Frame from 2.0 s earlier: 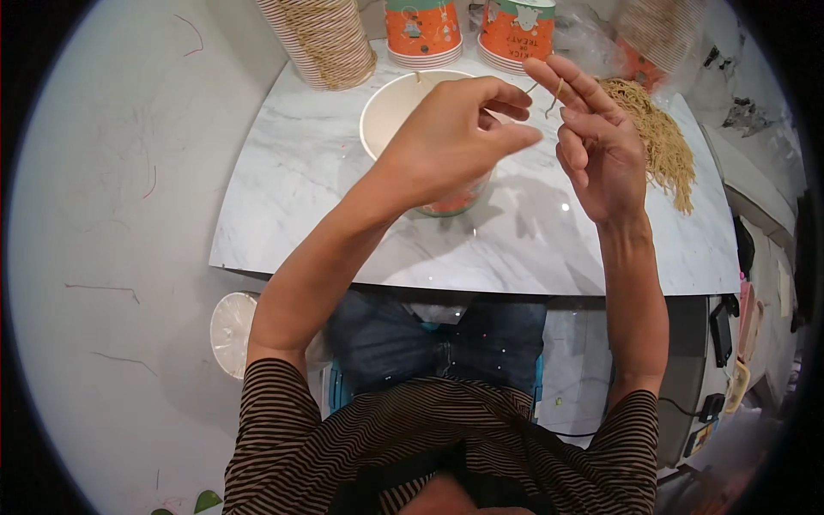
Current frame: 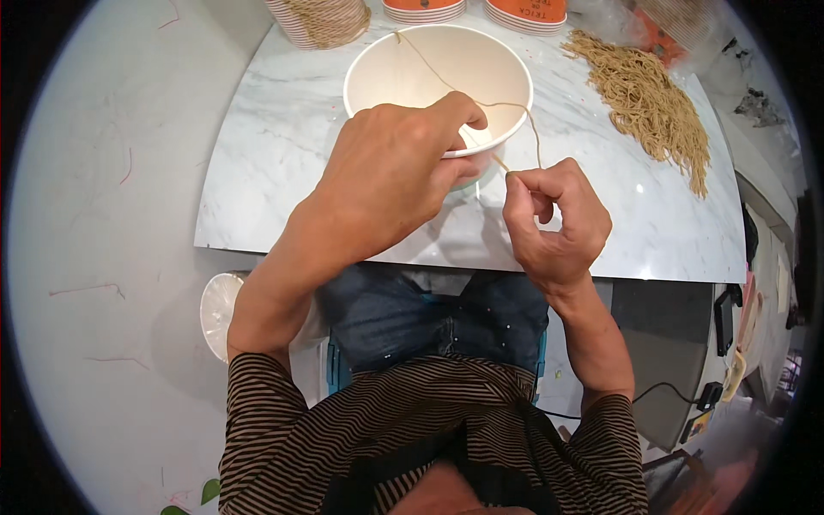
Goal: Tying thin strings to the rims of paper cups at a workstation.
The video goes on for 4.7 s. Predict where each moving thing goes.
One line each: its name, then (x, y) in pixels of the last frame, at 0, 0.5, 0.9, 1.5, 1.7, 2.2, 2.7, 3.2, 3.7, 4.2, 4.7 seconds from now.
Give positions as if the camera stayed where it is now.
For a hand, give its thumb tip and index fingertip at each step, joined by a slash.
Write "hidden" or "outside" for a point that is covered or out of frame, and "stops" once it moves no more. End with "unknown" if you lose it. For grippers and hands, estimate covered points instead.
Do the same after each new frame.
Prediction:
orange Halloween paper cup with white interior: (440, 100) (443, 101) (443, 100) (444, 104) (442, 105) (428, 119) (439, 119) (418, 116) (430, 108) (442, 100) (451, 101)
thin tan string: (519, 106) (520, 105) (521, 104) (522, 105) (522, 105) (512, 114) (498, 113) (495, 106) (518, 120) (512, 73) (517, 99)
left hand: (460, 161)/(465, 125) (470, 162)/(471, 123) (471, 162)/(473, 123) (463, 136)/(484, 107) (469, 137)/(486, 124) (465, 119)/(459, 124) (465, 98)/(463, 105) (478, 121)/(483, 118) (487, 130)/(486, 126) (490, 130)/(488, 130) (504, 115)/(496, 123)
right hand: (511, 178)/(523, 181) (510, 175)/(519, 177) (507, 173)/(517, 177) (503, 165)/(512, 165) (502, 164)/(511, 165) (515, 162)/(526, 133) (494, 139)/(488, 134) (485, 149)/(485, 133) (531, 158)/(545, 117) (545, 134)/(535, 128) (509, 147)/(513, 116)

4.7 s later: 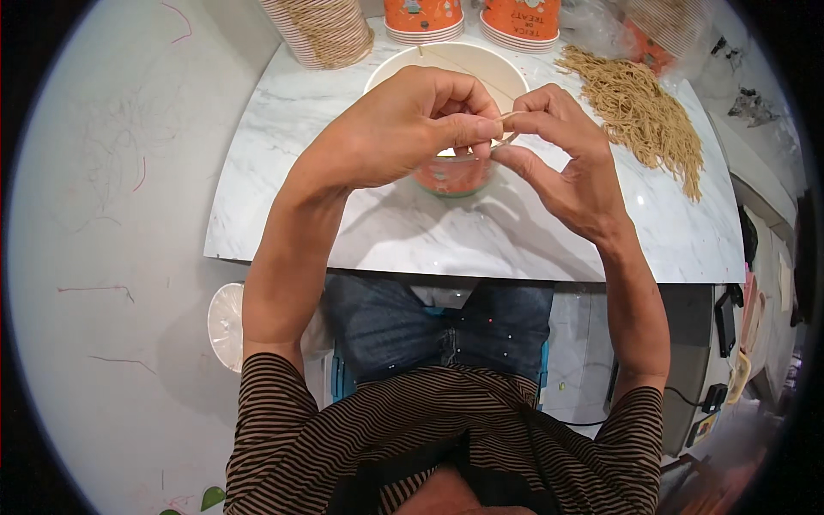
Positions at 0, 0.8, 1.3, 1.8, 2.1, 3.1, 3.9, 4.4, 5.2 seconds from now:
orange Halloween paper cup with white interior: (448, 118) (449, 122) (449, 118) (467, 107) (461, 121) (458, 122) (483, 128) (485, 132) (471, 125)
thin tan string: (507, 115) (509, 114) (503, 108) (469, 117) (480, 112) (504, 112) (522, 114) (518, 134) (530, 134)
left hand: (495, 131)/(489, 138) (490, 143)/(494, 100) (487, 134)/(485, 80) (464, 82)/(448, 31) (473, 85)/(464, 41) (486, 120)/(479, 117) (507, 121)/(493, 133) (501, 104)/(507, 120) (501, 137)/(493, 143)
right hand: (502, 160)/(505, 131) (505, 163)/(510, 156) (505, 152)/(513, 140) (502, 152)/(506, 128) (484, 140)/(486, 131) (483, 141)/(483, 130) (540, 158)/(544, 120) (535, 141)/(534, 136) (552, 153)/(551, 156)

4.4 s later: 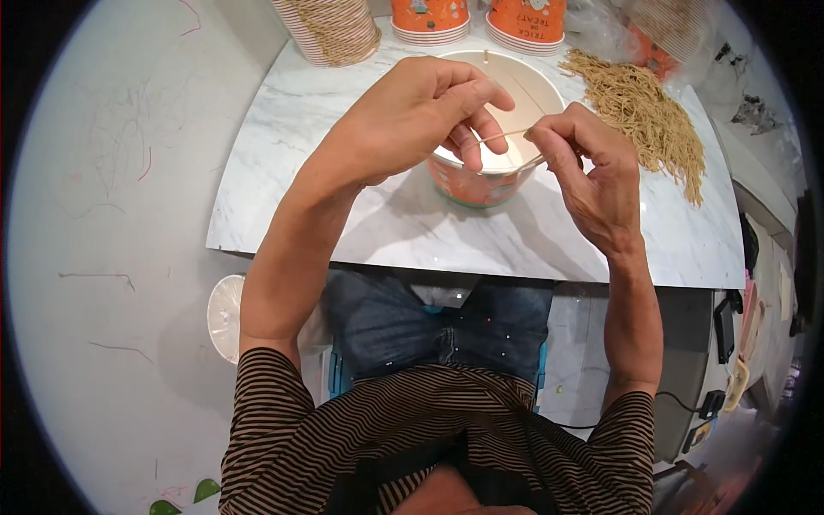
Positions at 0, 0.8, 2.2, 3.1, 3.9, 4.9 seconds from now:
orange Halloween paper cup with white interior: (487, 129) (473, 122) (472, 123) (460, 115) (469, 120) (451, 120)
thin tan string: (519, 131) (531, 131) (529, 145) (509, 129) (521, 142) (468, 126)
left hand: (502, 101)/(508, 117) (502, 134)/(494, 140) (520, 142)/(512, 156) (509, 156)/(513, 115) (494, 142)/(502, 137) (463, 113)/(467, 113)
right hand: (536, 139)/(535, 134) (552, 151)/(551, 153) (543, 158)/(538, 146) (528, 165)/(523, 161) (539, 152)/(509, 88) (483, 141)/(463, 117)

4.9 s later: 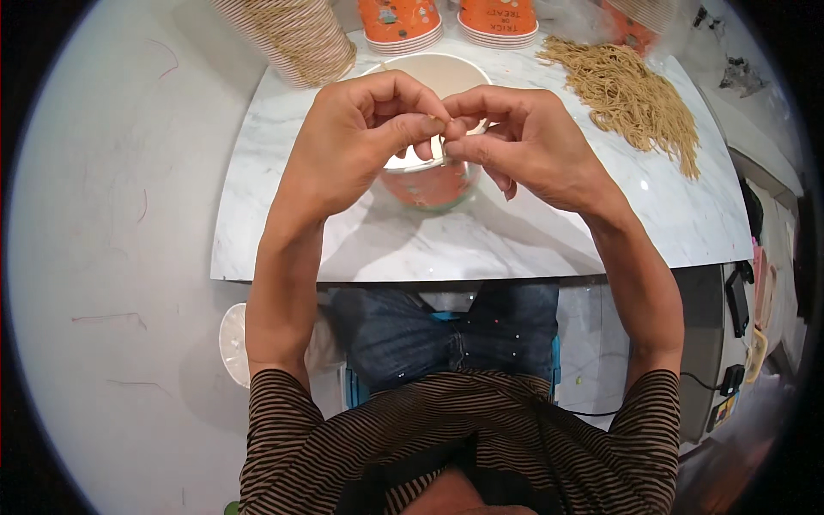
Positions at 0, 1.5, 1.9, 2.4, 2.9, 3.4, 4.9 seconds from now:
orange Halloween paper cup with white interior: (425, 131) (418, 138) (423, 137) (427, 139) (431, 136) (430, 136) (446, 133)
thin tan string: (443, 135) (455, 127) (458, 128) (460, 131) (468, 136) (472, 138) (491, 141)
left hand: (434, 123)/(439, 122) (439, 136)/(430, 128) (445, 138)/(442, 126) (453, 140)/(442, 132) (451, 143)/(451, 132) (454, 140)/(451, 138) (491, 135)/(475, 144)
right hand: (458, 148)/(438, 126) (470, 155)/(469, 147) (472, 159)/(473, 151) (475, 161)/(476, 155) (479, 157)/(478, 149) (484, 149)/(485, 141) (492, 151)/(490, 128)

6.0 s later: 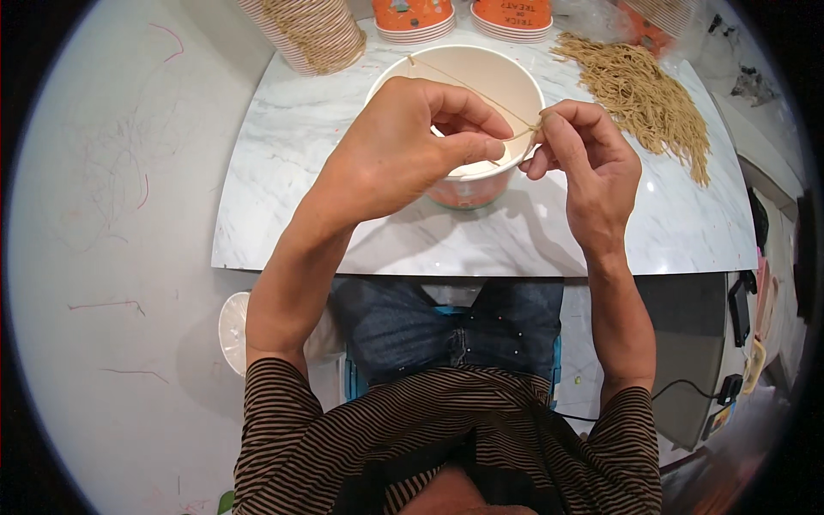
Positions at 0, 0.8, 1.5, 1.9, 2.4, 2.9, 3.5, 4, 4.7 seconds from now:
orange Halloween paper cup with white interior: (458, 126) (461, 123) (470, 125) (470, 127) (484, 116) (481, 111) (449, 103) (456, 104) (471, 101)
thin tan string: (527, 126) (531, 124) (536, 127) (542, 132) (570, 117) (558, 90) (518, 129) (523, 130) (544, 118)
left hand: (497, 150)/(494, 135) (506, 145)/(508, 128) (528, 140)/(519, 140) (525, 171)/(518, 131) (500, 174)/(503, 154) (475, 164)/(485, 150) (454, 152)/(466, 130) (497, 147)/(514, 128) (522, 141)/(525, 133)
right hand: (549, 122)/(540, 114) (550, 112)/(537, 112) (549, 123)/(534, 120) (555, 127)/(550, 123) (581, 130)/(579, 119) (564, 99)/(560, 89) (530, 149)/(525, 135) (529, 159)/(520, 138) (545, 139)/(554, 113)

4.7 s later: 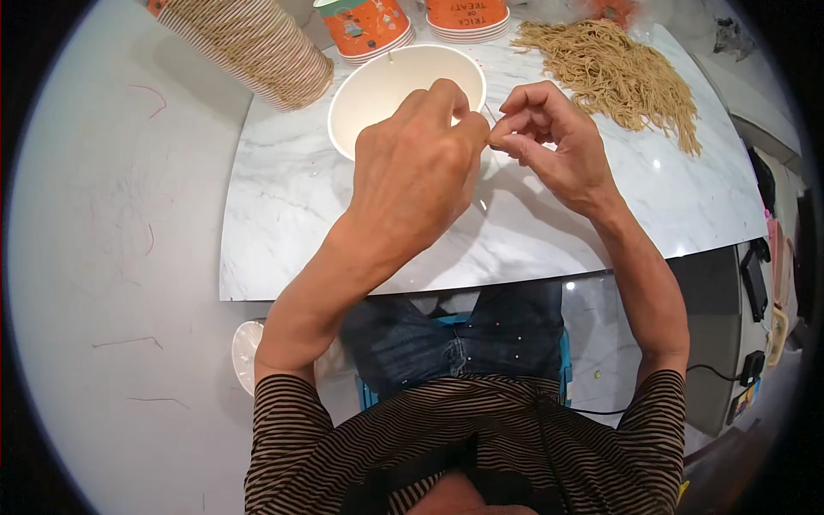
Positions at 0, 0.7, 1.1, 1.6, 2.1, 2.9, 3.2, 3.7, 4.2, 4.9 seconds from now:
orange Halloween paper cup with white interior: (412, 118) (394, 117) (390, 129) (402, 124) (403, 123) (363, 184) (404, 120) outside hidden outside
thin tan string: (491, 118) (462, 112) (461, 122) (455, 119) (459, 137) (358, 121) (328, 76) (298, 31) outside outside
left hand: (470, 148)/(470, 139) (429, 134)/(436, 120) (428, 134)/(434, 122) (427, 136)/(430, 102) (439, 135)/(432, 118) (305, 129)/(305, 121) (332, 197)/(325, 162) outside/(138, 459) (365, 170)/(354, 150) (404, 162)/(394, 163)
right hand: (497, 140)/(502, 111) (488, 143)/(478, 122) (476, 126)/(477, 122) (463, 124)/(462, 139) (452, 132)/(466, 159) (462, 192)/(427, 121) (460, 72)/(457, 58) outside unknown

